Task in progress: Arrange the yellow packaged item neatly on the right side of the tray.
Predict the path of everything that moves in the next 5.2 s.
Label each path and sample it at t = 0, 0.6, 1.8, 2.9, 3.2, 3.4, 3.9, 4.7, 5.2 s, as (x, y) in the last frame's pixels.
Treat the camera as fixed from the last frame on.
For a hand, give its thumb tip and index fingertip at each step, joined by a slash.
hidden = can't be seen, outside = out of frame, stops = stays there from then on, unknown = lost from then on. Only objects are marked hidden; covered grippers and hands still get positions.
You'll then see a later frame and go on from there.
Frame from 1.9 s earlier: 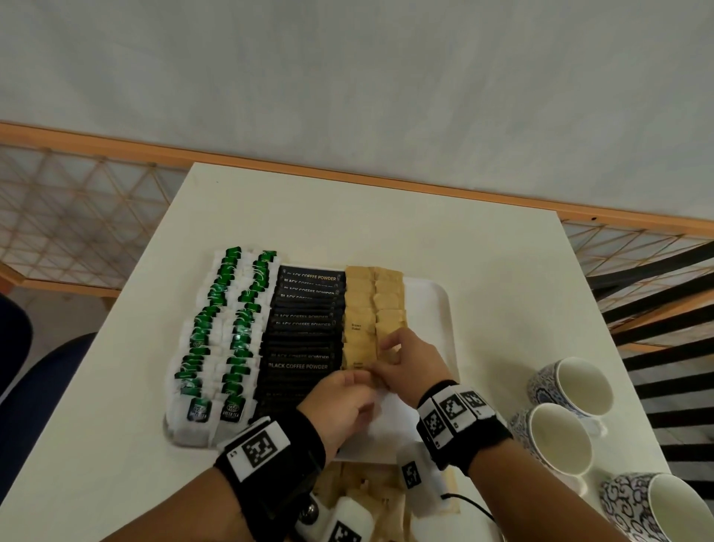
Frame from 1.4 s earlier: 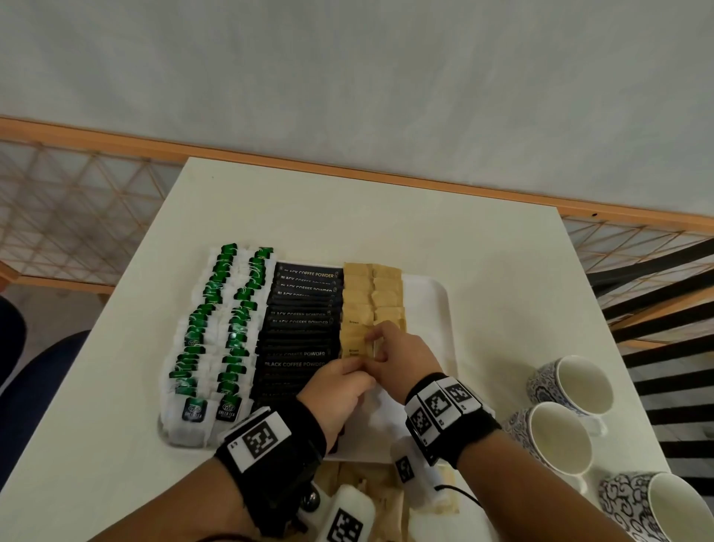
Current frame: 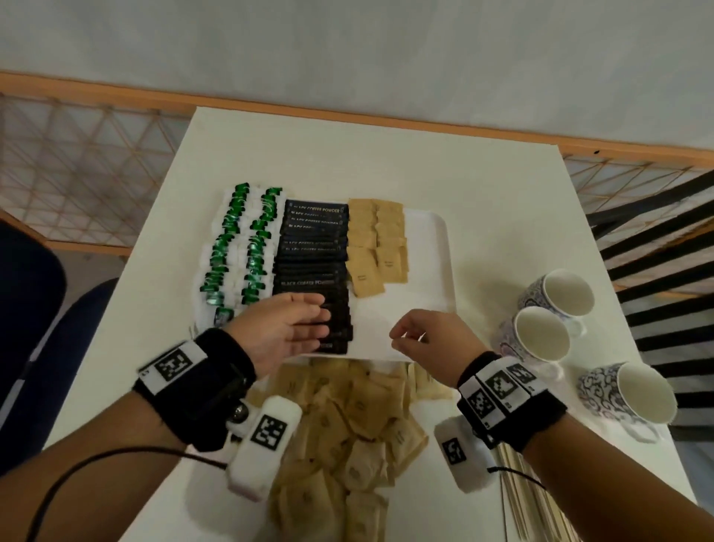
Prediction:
small bunch of yellow sugar packets: hidden (299, 432) (331, 406) (332, 313) (330, 304) (332, 302) (333, 300) (329, 312) (356, 316)
yellow sugar packet: hidden hidden (403, 418) (400, 275) (393, 271) (392, 270) (395, 262) stops
yellow sugar packet: hidden hidden hidden hidden hidden hidden (354, 305) (370, 265) (361, 276)
left hand: (315, 312)/(322, 305) (327, 461)/(265, 390) (338, 408)/(344, 382) (337, 317)/(333, 307) (334, 309)/(330, 299) (337, 306)/(333, 296) (345, 304)/(336, 292) (345, 316)/(342, 305) (364, 323)/(365, 310)
right hand: (395, 339)/(392, 338) (361, 423)/(385, 368) (390, 408)/(380, 390) (402, 272)/(403, 256) (395, 269)/(404, 252) (394, 269)/(408, 251) (361, 284)/(363, 279) (381, 265)/(384, 266) (364, 287)/(374, 279)

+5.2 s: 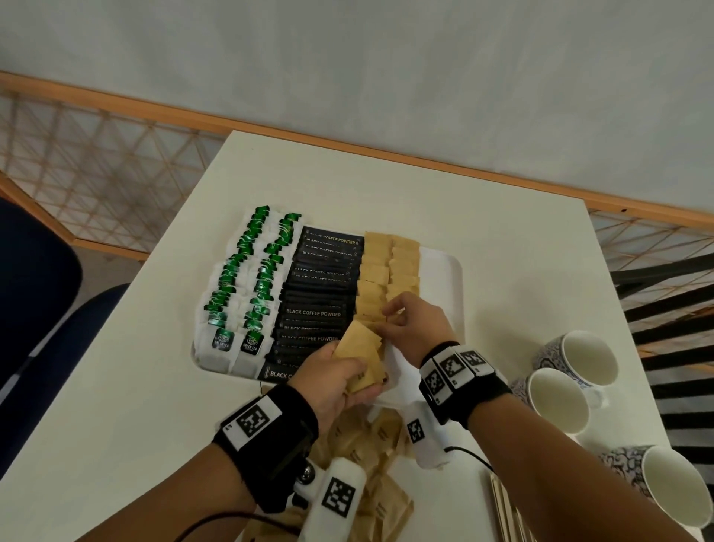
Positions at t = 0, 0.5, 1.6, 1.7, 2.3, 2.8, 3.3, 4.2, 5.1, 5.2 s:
small bunch of yellow sugar packets: (360, 352) (323, 323) (338, 313) (335, 310) (333, 312) (348, 318) (365, 335) (370, 343) (370, 328) (370, 330)
yellow sugar packet: (370, 311) (366, 331) hidden hidden (373, 331) (373, 331) hidden hidden hidden hidden
yellow sugar packet: hidden hidden (364, 329) (371, 332) (405, 337) (402, 330) (401, 322) stops
left hand: (367, 361)/(370, 347) (327, 336)/(334, 317) (352, 326)/(346, 312) (349, 326)/(346, 310) (327, 315)/(336, 315) (347, 330)/(342, 317) (355, 332)/(362, 319) (384, 372)/(387, 360) (389, 349)/(390, 337) (378, 345)/(380, 329)
right hand: (372, 322)/(383, 315) (364, 352)/(368, 337) (373, 324)/(370, 312) (381, 327)/(378, 315) (409, 330)/(408, 332) (407, 323)/(414, 328) (396, 306)/(394, 303) (383, 343)/(393, 342) (396, 333)/(396, 325) (395, 333)/(396, 325)

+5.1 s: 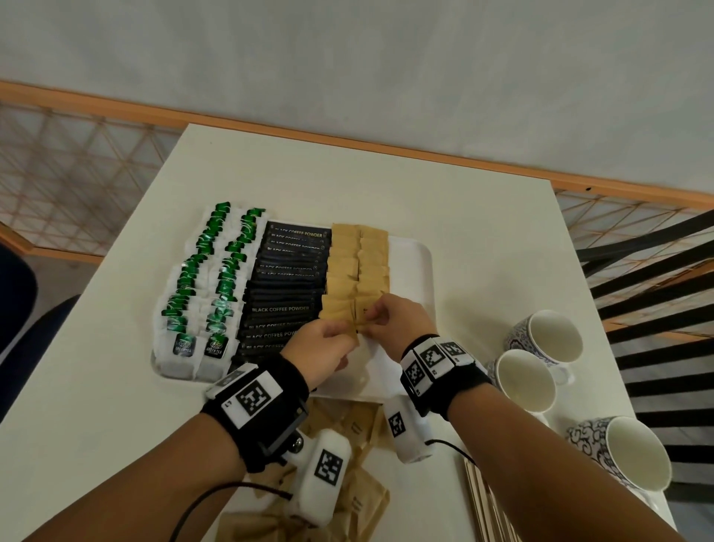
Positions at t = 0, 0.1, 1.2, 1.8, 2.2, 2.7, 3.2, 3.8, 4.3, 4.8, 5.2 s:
large bunch of yellow sugar packets: hidden hidden (326, 483) outside (312, 527) (335, 505) (324, 482) (320, 428) (355, 394) (371, 370) (362, 370)
yellow sugar packet: hidden hidden hidden hidden hidden hidden hidden (367, 409) (378, 337) (373, 314) (372, 315)
left hand: (358, 343)/(358, 330) (348, 339)/(349, 322) (323, 375)/(327, 361) outside/(254, 486) outside/(271, 491) (342, 538)/(327, 467) (340, 497)/(325, 451) (331, 429)/(311, 389) (365, 393)/(357, 367) (376, 363)/(362, 342) (368, 364)/(354, 343)
right hand: (367, 325)/(367, 317) (366, 325)/(366, 317) (390, 397)/(380, 389) (384, 467)/(384, 418) (387, 476)/(396, 446) (334, 523)/(342, 464) (345, 469)/(330, 446) (362, 428)/(352, 400) (381, 330)/(379, 329) (372, 328)/(389, 302) (376, 336)/(388, 302)

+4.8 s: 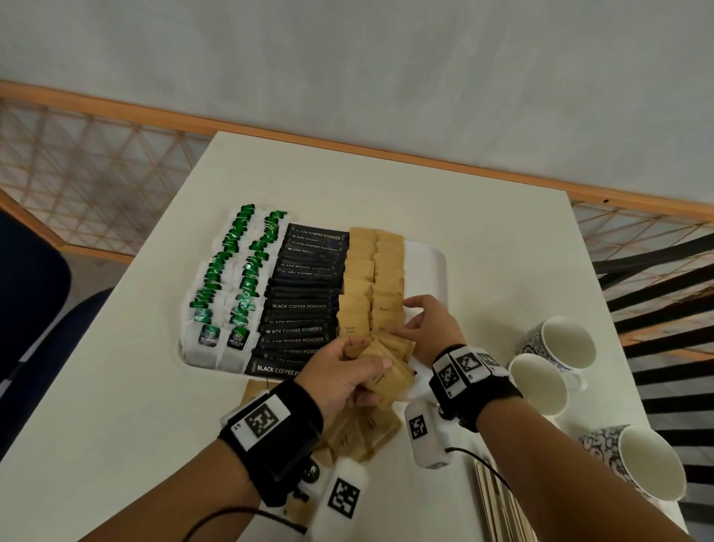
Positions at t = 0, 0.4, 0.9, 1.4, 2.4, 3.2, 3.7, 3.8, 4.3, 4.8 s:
large bunch of yellow sugar packets: (385, 367) (377, 366) (369, 364) (346, 371) (296, 335) (328, 340) (323, 340) (317, 332) (313, 328) (328, 343)
yellow sugar packet: hidden hidden (379, 335) (385, 329) (353, 341) (354, 346) stops
yellow sugar packet: hidden hidden hidden hidden hidden (359, 352) (382, 358) (389, 352) (388, 348) (386, 340)
left hand: (390, 360)/(377, 340) (382, 361)/(369, 340) (372, 356)/(364, 334) (343, 361)/(340, 340) (290, 340)/(290, 318) (347, 353)/(334, 323) (326, 339)/(315, 319) (318, 333)/(309, 317) (314, 332)/(305, 315) (321, 339)/(320, 328)
right hand: (386, 328)/(403, 304) (389, 336)/(403, 304) (394, 311)/(388, 312) (392, 326)/(389, 328) (362, 332)/(366, 315) (363, 336)/(364, 328) (386, 347)/(393, 349) (396, 346)/(403, 348) (404, 347)/(400, 360) (387, 332)/(392, 332)

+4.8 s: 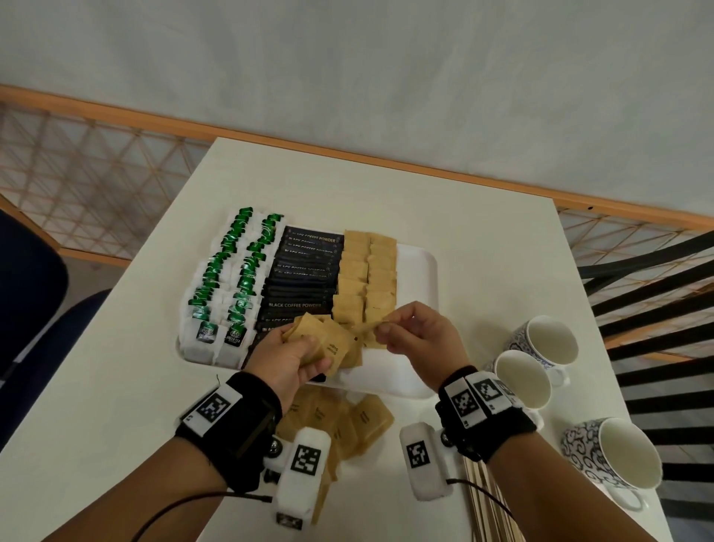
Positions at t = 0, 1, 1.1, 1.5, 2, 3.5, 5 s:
large bunch of yellow sugar packets: (322, 340) (303, 321) (304, 322) (307, 322) (304, 320) (315, 327) (333, 328)
yellow sugar packet: (368, 329) (382, 354) (382, 350) (381, 347) (380, 346) hidden (377, 359)
left hand: (316, 335)/(314, 325) (300, 325)/(292, 307) (302, 326)/(294, 308) (305, 328)/(297, 310) (301, 325)/(293, 307) (323, 340)/(325, 322) (340, 331)/(337, 322)
right hand: (379, 328)/(384, 328) (385, 343)/(386, 331) (389, 339)/(392, 321) (392, 333)/(396, 320) (382, 327)/(392, 320) (353, 350)/(346, 321) (350, 328)/(362, 331)

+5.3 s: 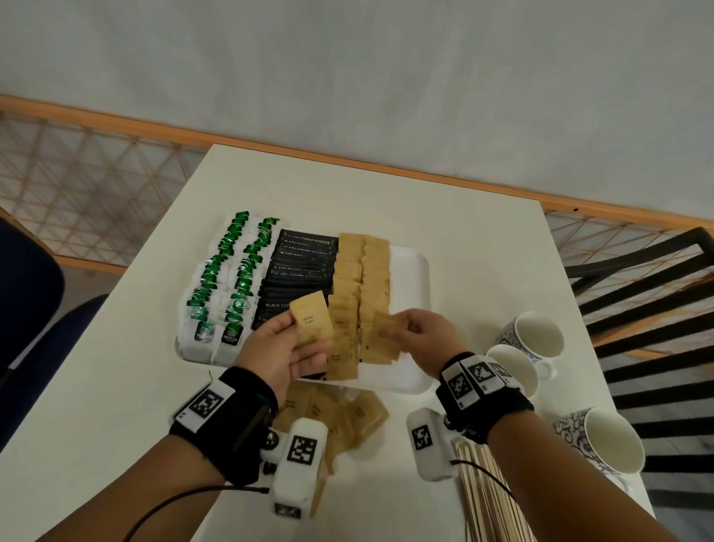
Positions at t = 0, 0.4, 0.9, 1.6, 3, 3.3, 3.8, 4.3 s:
large bunch of yellow sugar packets: (312, 318) (304, 327) (304, 338) (300, 333) (295, 341) (303, 352) (323, 366) (344, 357)
yellow sugar packet: (387, 331) (376, 355) (374, 362) (368, 353) hidden hidden hidden hidden
left hand: (308, 325)/(315, 309) (290, 324)/(296, 305) (286, 329)/(302, 328) (290, 335)/(301, 327) (301, 331)/(304, 331) (304, 347)/(314, 333) (324, 360)/(332, 353) (328, 344)/(333, 319)
right hand: (384, 327)/(389, 332) (377, 350)/(386, 338) (375, 351)/(383, 340) (364, 357)/(368, 350) (348, 354)/(354, 352) (348, 338)/(350, 333) (349, 345)/(348, 338) (352, 348)/(355, 342)

